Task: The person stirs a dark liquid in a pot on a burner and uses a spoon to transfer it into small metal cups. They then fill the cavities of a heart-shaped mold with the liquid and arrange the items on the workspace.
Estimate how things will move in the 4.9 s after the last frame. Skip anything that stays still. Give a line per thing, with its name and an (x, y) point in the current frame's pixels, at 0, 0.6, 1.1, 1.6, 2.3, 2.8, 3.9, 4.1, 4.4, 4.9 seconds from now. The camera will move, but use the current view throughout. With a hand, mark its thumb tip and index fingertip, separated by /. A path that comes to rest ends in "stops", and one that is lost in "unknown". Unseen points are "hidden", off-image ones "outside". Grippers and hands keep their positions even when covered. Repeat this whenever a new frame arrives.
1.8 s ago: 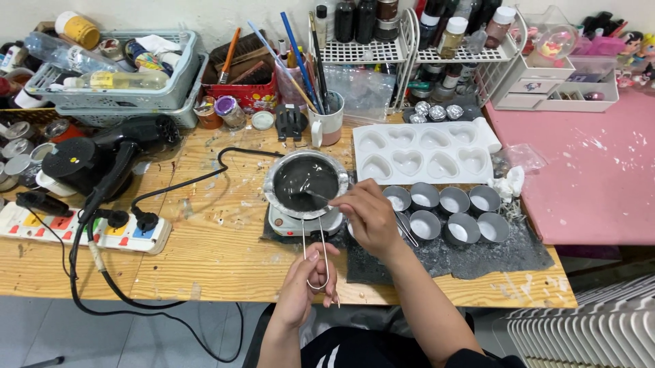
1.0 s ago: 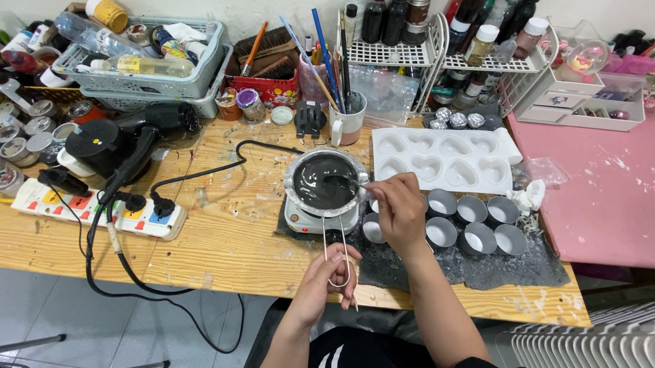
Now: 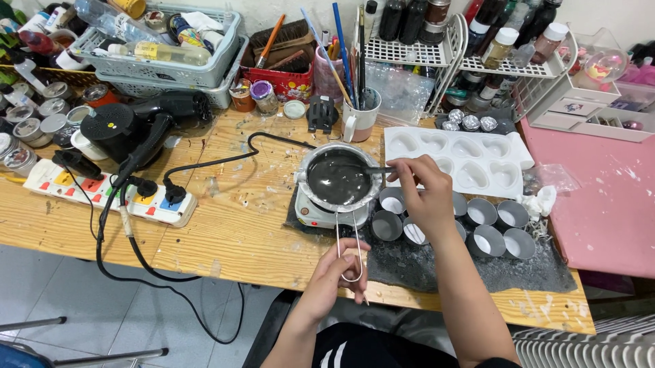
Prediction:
metal spoon: (368, 170) (373, 179) (377, 175) (377, 185) (375, 176) (374, 188) (371, 182) (382, 184) (373, 180) (372, 185)
left hand: (348, 253)/(366, 249) (359, 241)/(368, 246) stops
right hand: (398, 165)/(390, 162) (398, 171)/(392, 173) (405, 171)/(399, 168) (405, 173)/(396, 175) (415, 175)/(405, 173) (400, 180)/(394, 182) (405, 180)/(400, 178) (410, 183)/(406, 179) (402, 183)/(396, 180) (406, 185)/(398, 181)

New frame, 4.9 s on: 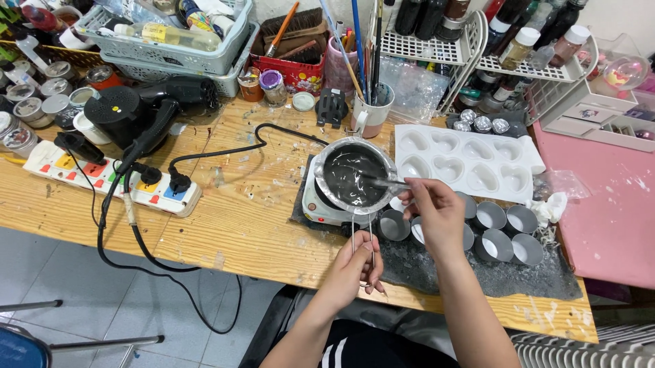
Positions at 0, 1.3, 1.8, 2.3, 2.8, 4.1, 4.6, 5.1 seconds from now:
left hand: (368, 242)/(375, 250) (353, 231)/(362, 243) (339, 223)/(362, 241) (333, 222)/(355, 244) (333, 222)/(357, 243) (354, 241)/(338, 242) (359, 236)/(344, 237) (352, 249)/(349, 243)
right hand: (416, 185)/(408, 181) (402, 218)/(400, 208) (407, 208)/(404, 200) (410, 218)/(407, 209) (425, 202)/(420, 204) (418, 176)/(430, 162) (363, 265)/(367, 242) (362, 277)/(360, 251)

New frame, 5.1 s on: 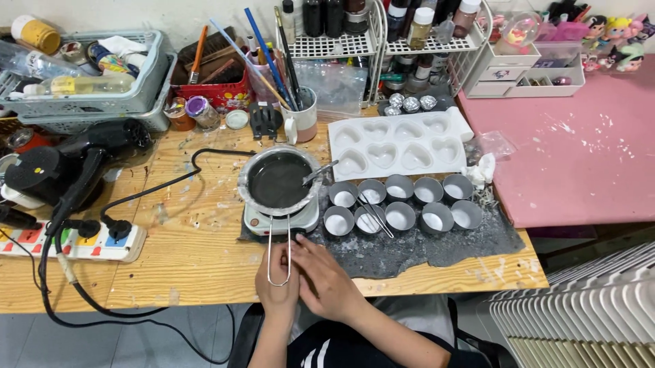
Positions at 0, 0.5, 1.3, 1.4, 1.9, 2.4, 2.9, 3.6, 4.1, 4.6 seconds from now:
small white roller: (461, 124) (461, 124) (461, 124) (461, 124) (461, 124) (467, 130) (468, 142) (470, 148) (480, 138) (481, 135)
left hand: (294, 253)/(291, 248) (295, 247)/(289, 239) (430, 170)/(426, 159) (416, 154)/(414, 143) (386, 151)/(384, 144) (412, 166)/(410, 149) (429, 170)/(418, 158) (443, 151)/(444, 146) (447, 166)/(450, 159) (446, 202)/(449, 186)
right hand: (302, 278)/(292, 254) (314, 277)/(307, 248) (483, 145)/(487, 133) (477, 147)/(484, 137) (472, 153)/(472, 139) (485, 138)/(494, 130) (476, 143)/(495, 140) (469, 134)/(466, 129) (478, 147)/(496, 130) (514, 154)/(519, 144)

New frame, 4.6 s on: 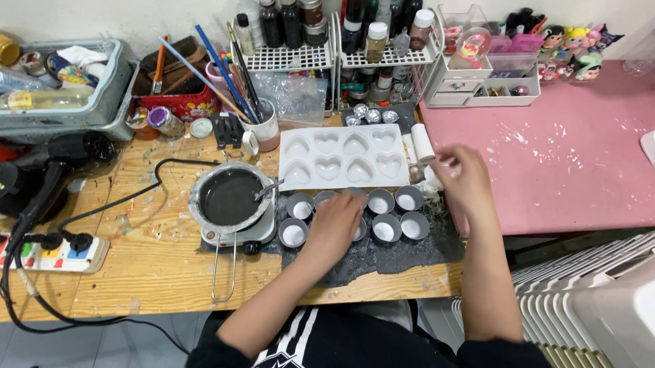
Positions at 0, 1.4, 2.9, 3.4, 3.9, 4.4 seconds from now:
metal tweezers: hidden (328, 223) (445, 198) stops
left hand: (361, 217)/(365, 202) (317, 245)/(320, 238) (324, 245)/(327, 236) (347, 243)/(349, 234) (334, 250)/(331, 244) (316, 267)/(319, 260)
right hand: (432, 166)/(437, 156) (342, 248)/(348, 242) (389, 243)/(402, 225) (371, 239)/(376, 234) (353, 244)/(352, 237) (348, 255)/(354, 233)

